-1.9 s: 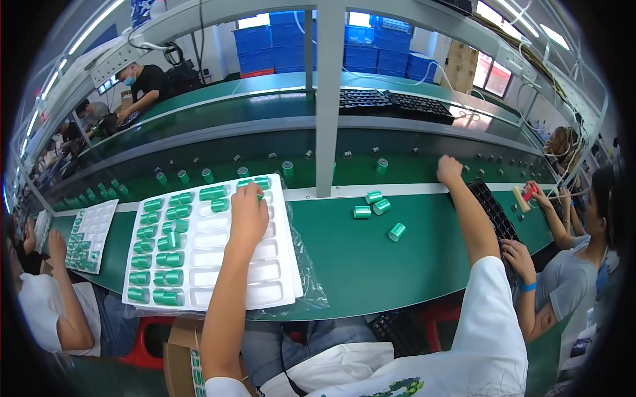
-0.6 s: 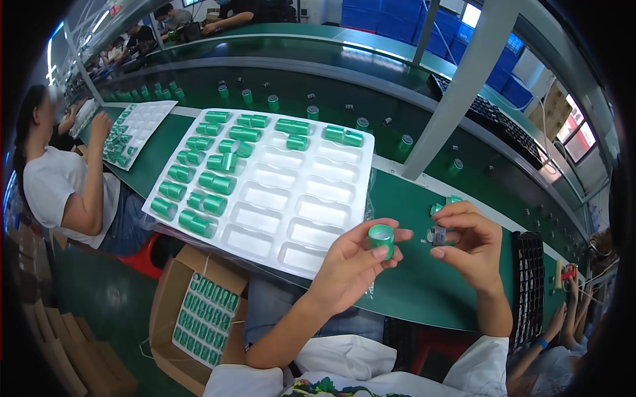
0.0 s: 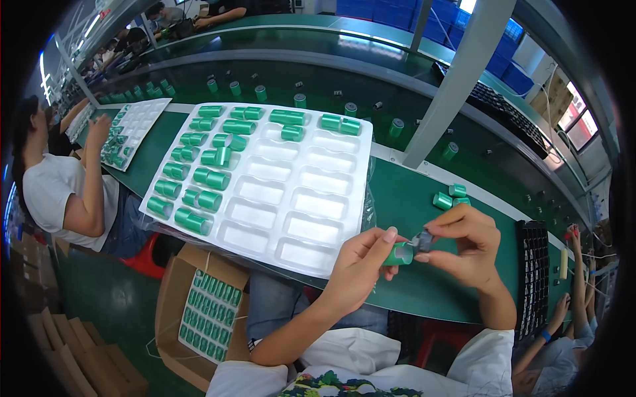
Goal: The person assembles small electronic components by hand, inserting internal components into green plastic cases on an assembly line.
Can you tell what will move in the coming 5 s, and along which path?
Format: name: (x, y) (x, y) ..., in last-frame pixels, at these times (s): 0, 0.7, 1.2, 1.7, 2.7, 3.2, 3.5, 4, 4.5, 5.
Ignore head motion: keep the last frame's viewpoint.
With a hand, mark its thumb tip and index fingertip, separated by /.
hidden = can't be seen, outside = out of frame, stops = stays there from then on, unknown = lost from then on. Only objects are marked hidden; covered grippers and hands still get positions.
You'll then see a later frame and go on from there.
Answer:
green plastic case: (399, 254) (400, 257) (410, 252) (469, 158) (468, 144) stops
green plastic case: (292, 133) (292, 133) (292, 133) (315, 148) (380, 194) (407, 245) (403, 250) (398, 245) (402, 266) (474, 157)
small gray electronic component: (422, 241) (415, 260) (450, 185) (462, 153) hidden hidden hidden hidden hidden hidden
small gray electronic component: hidden hidden hidden hidden (493, 157) (426, 250) (418, 254) (412, 252) (453, 190) (473, 152)
left hand: (386, 232)/(402, 240) (407, 247)/(413, 238) (417, 283)/(419, 242) (297, 148)/(302, 134) (372, 200)/(380, 174) (395, 243)/(406, 230) (391, 246)/(402, 239) (391, 244)/(399, 231) (410, 281)/(415, 263) (412, 257)/(426, 233)
right hand: (422, 260)/(431, 235) (415, 276)/(422, 250) (420, 263)/(424, 248) (459, 163)/(466, 149) (501, 158)/(486, 146) (425, 265)/(434, 238) (424, 268)/(428, 247) (413, 266)/(423, 243) (404, 282)/(415, 264) (470, 164)/(475, 153)

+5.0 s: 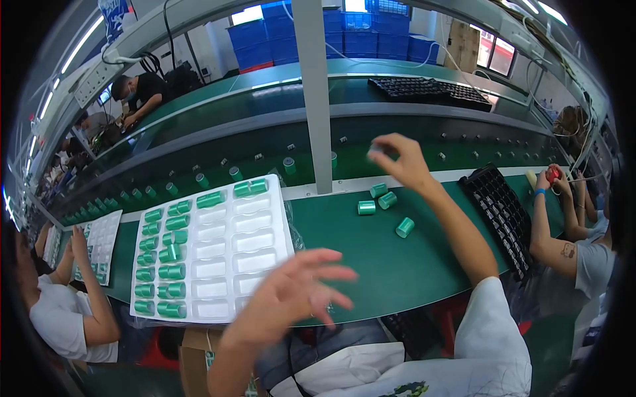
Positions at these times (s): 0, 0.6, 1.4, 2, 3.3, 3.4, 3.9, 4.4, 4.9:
green plastic case: (377, 154) (359, 153) stops
green plastic case: (258, 186) (258, 187) (286, 212) (311, 258) (377, 161) (382, 159) stops
green plastic case: (242, 189) (242, 189) (242, 189) (242, 189) (239, 192) (242, 190) (235, 189) (295, 218) (321, 257)
small gray electronic component: hidden hidden (375, 156) (334, 255) (375, 156) hidden hidden hidden hidden
small gray electronic component: hidden hidden hidden hidden hidden hidden (411, 137) (340, 210) (341, 249)
left hand: (318, 278)/(333, 251) (261, 200)/(257, 180) (271, 211)/(276, 200) (309, 250)/(319, 240) (239, 202)/(237, 185) (245, 200)/(239, 185) (241, 193)/(235, 176) (283, 209)/(299, 209) (308, 239)/(326, 244)
right hand: (376, 162)/(378, 149) (424, 161)/(431, 147) (386, 158)/(376, 143) (345, 268)/(338, 245) (379, 167)/(382, 146) (400, 155)/(404, 136) (417, 141)/(416, 135) (350, 200)/(326, 194) (352, 260)/(340, 233)

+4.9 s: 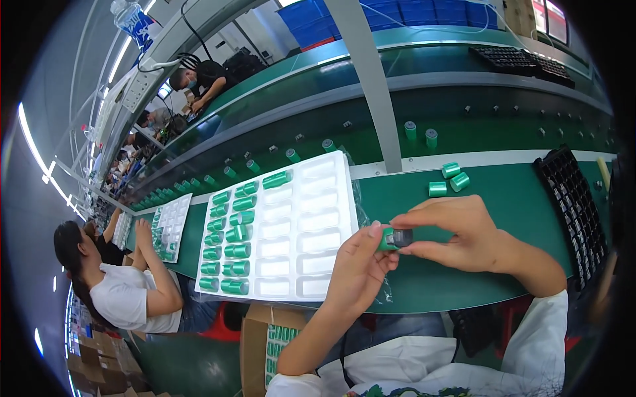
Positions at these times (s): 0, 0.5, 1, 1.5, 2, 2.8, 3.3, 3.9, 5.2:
green plastic case: (388, 239) (367, 241) (438, 166) (471, 124) (451, 125) stops
green plastic case: (282, 178) (282, 178) (282, 178) (282, 177) (281, 176) (379, 260) (397, 275) (398, 264) (399, 289)
small gray electronic component: hidden hidden hidden hidden hidden (418, 226) (406, 270) (402, 254) (408, 280)
left hand: (371, 223)/(390, 228) (384, 239)/(391, 231) (373, 236)/(367, 213) (294, 188)/(292, 173) (281, 187)/(279, 174) (389, 274)/(375, 242) (402, 286)/(397, 262) (408, 274)/(399, 257) (410, 304)/(402, 283)
right hand: (414, 249)/(402, 220) (404, 259)/(391, 232) (425, 195)/(422, 172) (479, 122)/(481, 113) (516, 135)/(515, 126) (429, 233)/(419, 198) (417, 282)/(408, 260) (413, 278)/(399, 242) (417, 312)/(406, 277)

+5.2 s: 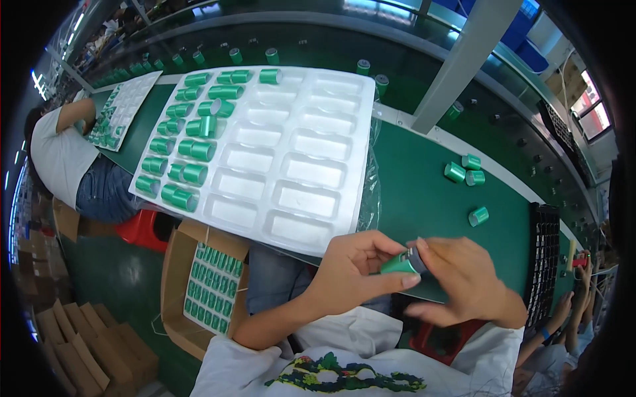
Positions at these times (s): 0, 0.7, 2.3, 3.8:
green plastic case: (399, 266) (416, 275) (413, 80) (413, 80)
green plastic case: (269, 76) (269, 76) (259, 83) (386, 223)
left hand: (407, 288)/(408, 261) (426, 279)/(418, 268) (264, 100)/(262, 80) (382, 242)/(394, 194)
right hand: (412, 298)/(420, 258) (410, 287)/(428, 253) (508, 147)/(512, 151) (439, 236)/(449, 192)

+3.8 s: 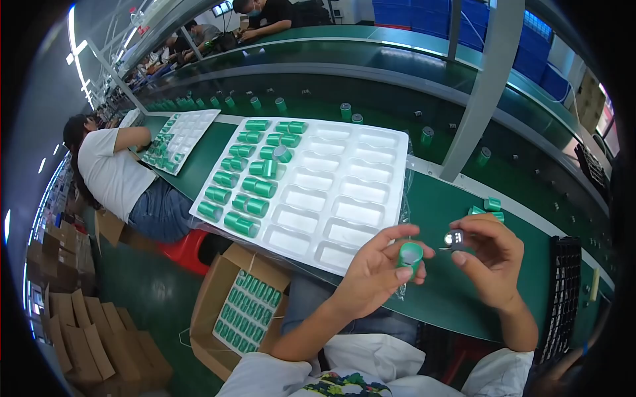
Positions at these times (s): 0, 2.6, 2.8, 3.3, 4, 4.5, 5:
green plastic case: (409, 256) (484, 150) stops
green plastic case: (291, 140) hidden hidden (266, 144) (404, 234) (401, 233) (409, 244)
green plastic case: (282, 154) (276, 140) (281, 136) stops
small gray electronic component: hidden hidden hidden hidden (520, 162) (460, 226) (441, 233)
left hand: (404, 269)/(416, 232) (300, 155)/(289, 144) (293, 163)/(291, 156) (281, 161)/(276, 145) (397, 236)/(408, 210) (385, 231)/(400, 210) (400, 246)/(405, 221)

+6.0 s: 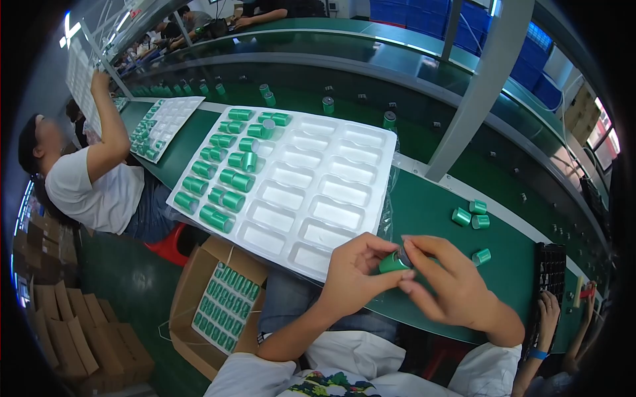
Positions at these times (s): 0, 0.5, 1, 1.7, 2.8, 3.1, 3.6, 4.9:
green plastic case: (393, 264) (405, 274) (484, 172) (468, 159) stops
green plastic case: (266, 129) (266, 129) (266, 129) (283, 116) (414, 245) (418, 251) (424, 256) (412, 257)
small gray electronic component: (403, 258) (409, 266) (492, 171) hidden hidden hidden hidden hidden
small gray electronic component: hidden hidden hidden hidden (441, 243) (436, 253) (434, 249) (425, 251)
left hand: (402, 278)/(397, 250) (414, 286)/(405, 261) (355, 202)/(346, 162) (288, 125)/(285, 108) (409, 255)/(411, 225) (413, 260)/(414, 235) (417, 261)/(415, 249) (409, 261)/(393, 255)
right hand: (408, 283)/(407, 252) (417, 273)/(418, 251) (481, 184)/(492, 162) (499, 189)/(508, 174) (443, 266)/(453, 234) (433, 276)/(445, 248) (420, 274)/(441, 237) (422, 281)/(432, 244)

